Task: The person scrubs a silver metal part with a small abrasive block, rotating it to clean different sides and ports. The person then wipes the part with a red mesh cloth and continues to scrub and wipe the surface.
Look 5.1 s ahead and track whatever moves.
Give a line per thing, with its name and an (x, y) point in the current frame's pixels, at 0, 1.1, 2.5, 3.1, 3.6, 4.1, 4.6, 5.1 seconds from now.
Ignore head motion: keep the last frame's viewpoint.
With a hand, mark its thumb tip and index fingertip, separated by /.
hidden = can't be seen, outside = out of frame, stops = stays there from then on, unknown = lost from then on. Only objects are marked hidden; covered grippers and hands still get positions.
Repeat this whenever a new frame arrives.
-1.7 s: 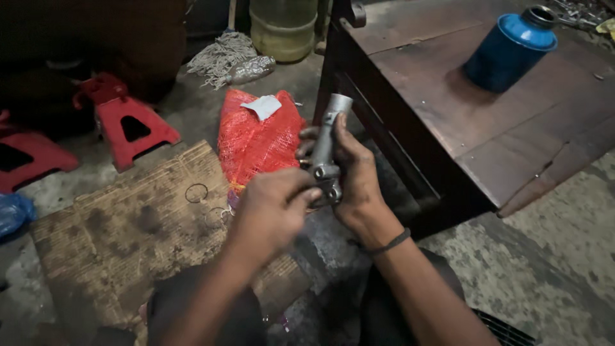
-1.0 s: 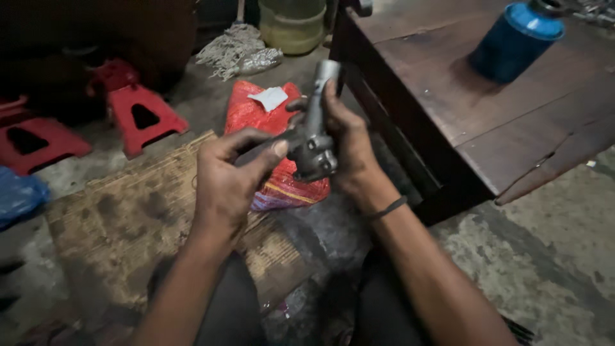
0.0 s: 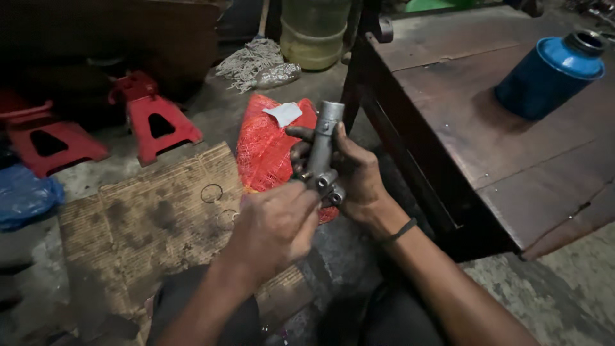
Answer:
silver curved metal pipe with flange: (321, 154) (345, 153) (336, 153) (336, 165) (325, 176) (326, 175) (325, 183) (328, 174)
small dark abrasive block: hidden hidden (307, 193) (303, 181) (315, 194) (292, 171) (299, 175) (289, 169)
left hand: (316, 213)/(315, 203) (336, 199)/(335, 198) (319, 187)/(314, 184) (321, 181)/(317, 176) (320, 197)/(321, 190) (307, 181)/(306, 175) (311, 188)/(314, 182) (302, 175)/(301, 171)
right hand: (344, 120)/(290, 131) (356, 124)/(317, 125) (338, 138)/(324, 133) (339, 143)/(322, 144) (323, 160)/(310, 160) (327, 160)/(319, 153) (325, 170)/(318, 163) (330, 157)/(323, 150)

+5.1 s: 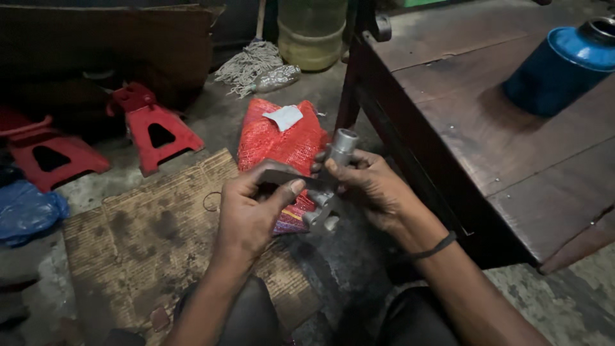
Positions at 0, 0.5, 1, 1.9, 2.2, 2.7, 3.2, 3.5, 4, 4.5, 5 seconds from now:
silver curved metal pipe with flange: (328, 182) (331, 182) (327, 183) (333, 178) (328, 175) (322, 181) (303, 213) (298, 220) (286, 235) (276, 204) (286, 214)
small dark abrasive block: (286, 179) (295, 186) (300, 183) (259, 167) (265, 182) (297, 212) (257, 180) (266, 212) (241, 217) (254, 175) (269, 196)
left hand: (300, 184)/(299, 180) (309, 196)/(309, 187) (311, 191)/(314, 185) (267, 171)/(265, 168) (275, 189)/(274, 180) (315, 231)/(322, 218) (270, 196)/(269, 188) (272, 228)/(279, 217) (257, 234)/(254, 215) (268, 187)/(270, 164) (272, 205)/(291, 173)
right hand: (329, 164)/(322, 156) (332, 162)/(325, 158) (330, 163)/(323, 159) (337, 157)/(330, 153) (329, 159)/(324, 152) (321, 165)/(310, 162) (310, 165)/(289, 194) (294, 179)/(290, 199) (273, 199)/(279, 211) (286, 161)/(283, 170) (275, 164)/(266, 173)

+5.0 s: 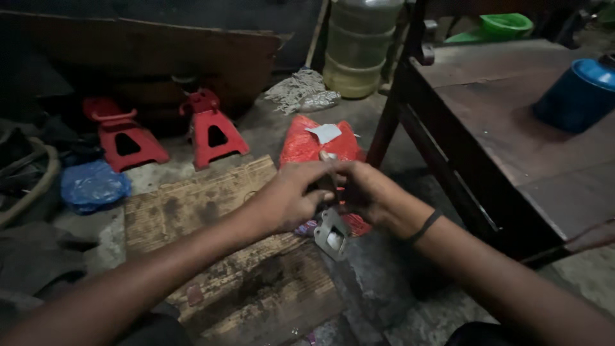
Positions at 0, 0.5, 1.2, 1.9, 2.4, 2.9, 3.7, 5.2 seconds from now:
silver curved metal pipe with flange: (331, 210) (309, 206) (305, 212) (304, 205) (304, 202) (310, 213) (308, 212) (318, 192)
small dark abrasive block: (325, 184) (290, 165) (292, 186) (283, 166) (276, 163) (297, 186) (286, 175) (296, 174)
left hand: (326, 192)/(346, 166) (303, 177)/(307, 168) (294, 189)/(297, 180) (293, 176)/(294, 172) (288, 176)/(289, 169) (302, 194)/(307, 177) (298, 188)/(296, 184) (305, 184)/(304, 184)
right hand: (326, 163)/(316, 172) (312, 162)/(300, 179) (304, 161)/(294, 182) (303, 162)/(294, 180) (303, 164)/(293, 182) (302, 168)/(298, 178) (304, 174)/(305, 190) (312, 150)/(318, 167)

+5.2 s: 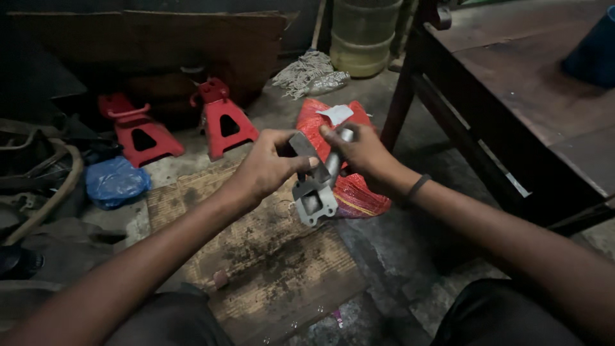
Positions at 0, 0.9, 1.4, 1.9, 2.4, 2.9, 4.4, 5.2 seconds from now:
silver curved metal pipe with flange: (330, 171) (335, 159) (339, 159) (333, 166) (319, 166) (327, 160) (365, 186) (330, 154)
small dark abrasive block: (306, 153) (315, 163) (328, 177) (316, 153) (310, 151) (311, 143) (294, 129) (296, 132)
left hand: (315, 162)/(314, 163) (327, 179)/(326, 177) (336, 189)/(334, 182) (319, 155)/(321, 154) (300, 143)/(298, 146) (295, 130)/(294, 139) (289, 126)/(293, 129) (303, 133)/(299, 135)
right hand: (321, 127)/(328, 145) (336, 110)/(335, 125) (333, 110)/(335, 125) (346, 115)/(338, 132) (346, 129)/(325, 140) (358, 133)/(316, 153) (346, 184)/(347, 176) (340, 176)/(343, 145)

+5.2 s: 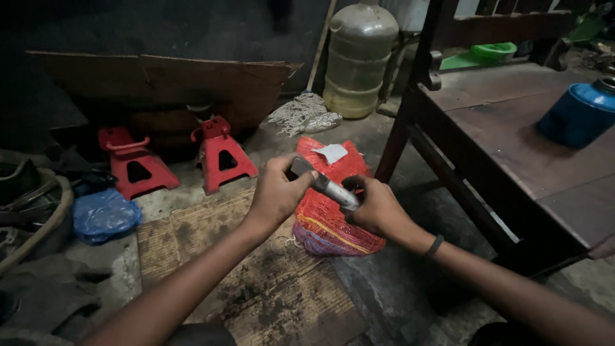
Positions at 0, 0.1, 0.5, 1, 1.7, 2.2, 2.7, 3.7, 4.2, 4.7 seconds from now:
silver curved metal pipe with flange: (335, 192) (337, 190) (335, 194) (338, 181) (333, 178) (331, 182) (332, 179) (333, 178) (341, 195) (327, 190)
small dark abrasive block: (307, 172) (306, 170) (314, 175) (318, 183) (307, 174) (306, 176) (313, 176) (321, 193) (329, 186) (299, 172)
left hand: (314, 174)/(309, 174) (315, 172)/(312, 172) (324, 173)/(321, 175) (328, 176)/(327, 181) (314, 169)/(316, 177) (316, 176)/(313, 183) (324, 176)/(320, 181) (331, 188)/(333, 181) (339, 191)/(334, 187) (307, 176)/(300, 177)
right hand: (345, 213)/(348, 184) (345, 212)/(347, 184) (336, 212)/(337, 180) (344, 191)/(350, 160) (349, 187)/(344, 149) (349, 192)/(343, 153) (349, 192)/(344, 151) (343, 205)/(350, 156) (337, 210)/(344, 165) (336, 216)/(336, 168)

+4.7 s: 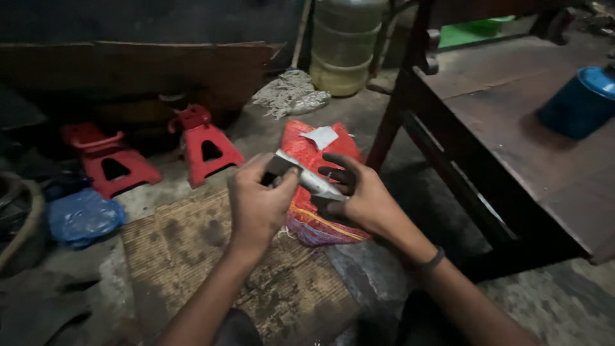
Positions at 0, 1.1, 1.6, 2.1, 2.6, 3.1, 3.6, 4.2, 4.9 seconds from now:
silver curved metal pipe with flange: (315, 184) (319, 176) (316, 175) (314, 178) (321, 156) (303, 163) (311, 176) (304, 175) (343, 163)
small dark abrasive block: (283, 167) (297, 162) (287, 159) (283, 156) (266, 154) (317, 176) (271, 169) (262, 163) (321, 181)
left hand: (292, 171)/(285, 173) (310, 169)/(308, 164) (299, 167)/(299, 164) (293, 163)/(290, 162) (281, 157)/(278, 156) (326, 187)/(324, 176) (274, 174)/(277, 166) (268, 162)/(264, 159) (335, 188)/(334, 184)
right hand: (324, 212)/(324, 159) (326, 197)/(328, 159) (323, 199)/(325, 163) (322, 200)/(327, 162) (325, 184)/(354, 135) (321, 190)/(331, 152) (320, 192)/(331, 136) (298, 200)/(319, 130) (336, 218)/(341, 157)

